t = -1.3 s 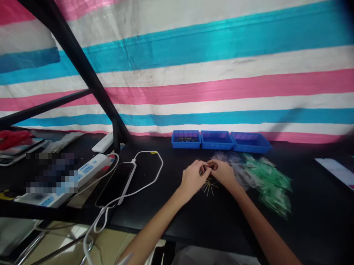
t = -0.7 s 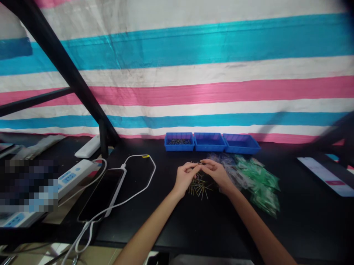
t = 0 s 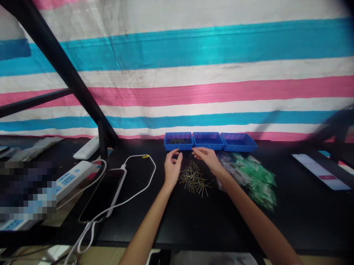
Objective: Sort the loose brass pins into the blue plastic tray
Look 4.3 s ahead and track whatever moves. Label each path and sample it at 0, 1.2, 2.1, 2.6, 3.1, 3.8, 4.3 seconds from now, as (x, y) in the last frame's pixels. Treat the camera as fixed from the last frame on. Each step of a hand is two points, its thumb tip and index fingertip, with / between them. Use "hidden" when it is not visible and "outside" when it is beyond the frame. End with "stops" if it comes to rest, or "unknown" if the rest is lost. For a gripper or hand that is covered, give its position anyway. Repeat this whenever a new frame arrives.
left hand: (181, 155)/(179, 149) (193, 161)/(193, 161) (181, 157)/(179, 153) (190, 162)/(191, 161) (191, 159)/(192, 159) (179, 156)/(177, 153) (185, 161)/(186, 158)
right hand: (194, 150)/(192, 150) (193, 164)/(191, 166) (192, 156)/(190, 152) (199, 159)/(194, 157) (194, 164)/(191, 164) (188, 149)/(185, 145) (190, 167)/(191, 165)

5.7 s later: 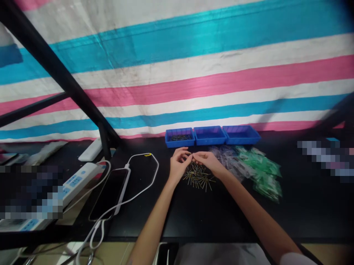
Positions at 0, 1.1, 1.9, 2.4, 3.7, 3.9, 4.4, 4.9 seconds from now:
brass pin: hidden (190, 163) (193, 154) (191, 155) hidden hidden hidden hidden
left hand: (192, 156)/(191, 154) (188, 157)/(188, 156) (193, 158)/(193, 156) (190, 156)/(190, 154) (191, 157)/(190, 155) (194, 158)/(193, 156) (197, 158)/(197, 158) (195, 157)/(194, 152)
right hand: (193, 155)/(192, 159) (193, 164)/(193, 162) (194, 155)/(192, 150) (194, 156)/(193, 156) (195, 159)/(195, 158) (196, 158)/(195, 156) (196, 157)/(193, 160) (198, 152)/(195, 154)

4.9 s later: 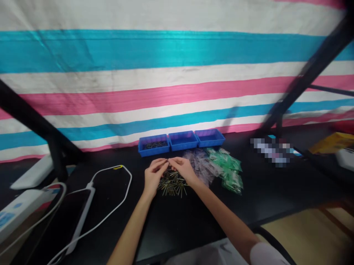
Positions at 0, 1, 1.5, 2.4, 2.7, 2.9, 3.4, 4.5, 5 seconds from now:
left hand: (167, 165)/(167, 160) (163, 165)/(162, 162) (169, 169)/(170, 168) (148, 161)/(147, 157) (161, 166)/(161, 162) (164, 166)/(163, 161) (166, 166)/(165, 166) (150, 160)/(151, 157) (161, 165)/(161, 162)
right hand: (170, 160)/(168, 162) (169, 168)/(169, 166) (167, 167)/(166, 166) (164, 159)/(162, 153) (171, 170)/(171, 169) (168, 166)/(168, 165) (167, 163)/(166, 158) (162, 155)/(161, 149) (168, 171)/(168, 171)

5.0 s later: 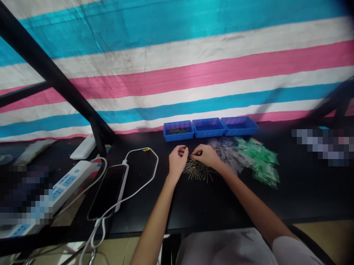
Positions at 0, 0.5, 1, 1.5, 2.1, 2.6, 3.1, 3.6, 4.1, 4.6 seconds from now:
brass pin: (190, 155) (191, 149) (191, 142) hidden hidden hidden hidden hidden hidden hidden
brass pin: hidden hidden hidden (189, 156) (192, 149) (194, 147) hidden hidden hidden hidden
left hand: (188, 149)/(187, 146) (190, 149)/(190, 147) (188, 146)/(186, 142) (183, 146)/(183, 145) (193, 150)/(192, 149) (194, 150)/(194, 148) (183, 145)/(180, 141) (191, 151)/(191, 148) (199, 154)/(199, 153) (199, 154)/(198, 152)
right hand: (193, 156)/(193, 156) (190, 152)/(187, 154) (193, 140)/(191, 140) (193, 158)/(193, 156) (194, 151)/(192, 150) (197, 146)/(195, 145) (198, 149)/(195, 146) (200, 154)/(198, 155) (199, 150)/(197, 149) (199, 150)/(196, 150)

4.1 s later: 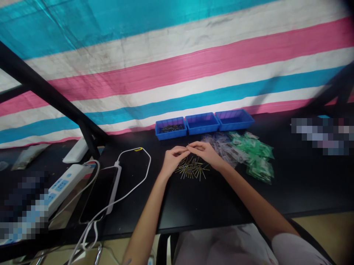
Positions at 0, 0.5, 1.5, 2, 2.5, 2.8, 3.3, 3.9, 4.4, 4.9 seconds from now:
brass pin: hidden hidden hidden (186, 156) (185, 151) (183, 151) (181, 134) hidden hidden hidden
left hand: (189, 153)/(190, 151) (189, 153)/(189, 150) (191, 154)/(189, 150) (186, 158)/(185, 158) (183, 151)/(183, 151) (183, 148)/(183, 149) (182, 151)/(181, 148) (171, 147)/(172, 144) (183, 153)/(185, 153) (181, 150)/(182, 147)
right hand: (189, 149)/(187, 147) (189, 149)/(187, 149) (191, 146)/(189, 146) (181, 137)/(179, 126) (188, 152)/(186, 152) (185, 156)/(183, 157) (185, 135)/(182, 132) (187, 157)/(184, 158) (187, 147)/(186, 145) (185, 149)/(184, 149)

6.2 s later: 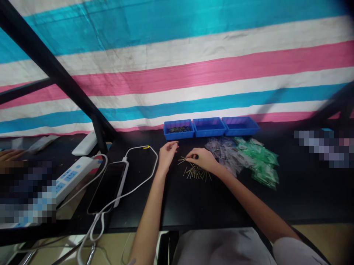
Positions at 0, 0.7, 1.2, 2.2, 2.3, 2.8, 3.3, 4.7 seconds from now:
brass pin: (183, 160) (195, 148) (193, 148) hidden hidden hidden hidden hidden
brass pin: hidden hidden hidden hidden (184, 159) (187, 157) (192, 148) hidden
left hand: (178, 144)/(178, 142) (195, 150)/(195, 149) (195, 153)/(195, 151) (180, 148)/(178, 150) (182, 148)/(180, 151) (185, 147)/(184, 149) (192, 150)/(191, 150) (183, 144)/(182, 142)
right hand: (187, 159)/(187, 159) (195, 148)/(192, 145) (196, 147)/(194, 147) (188, 154)/(184, 148) (190, 161)/(188, 155) (192, 157)/(191, 157) (195, 147)/(192, 146) (195, 156)/(191, 155)

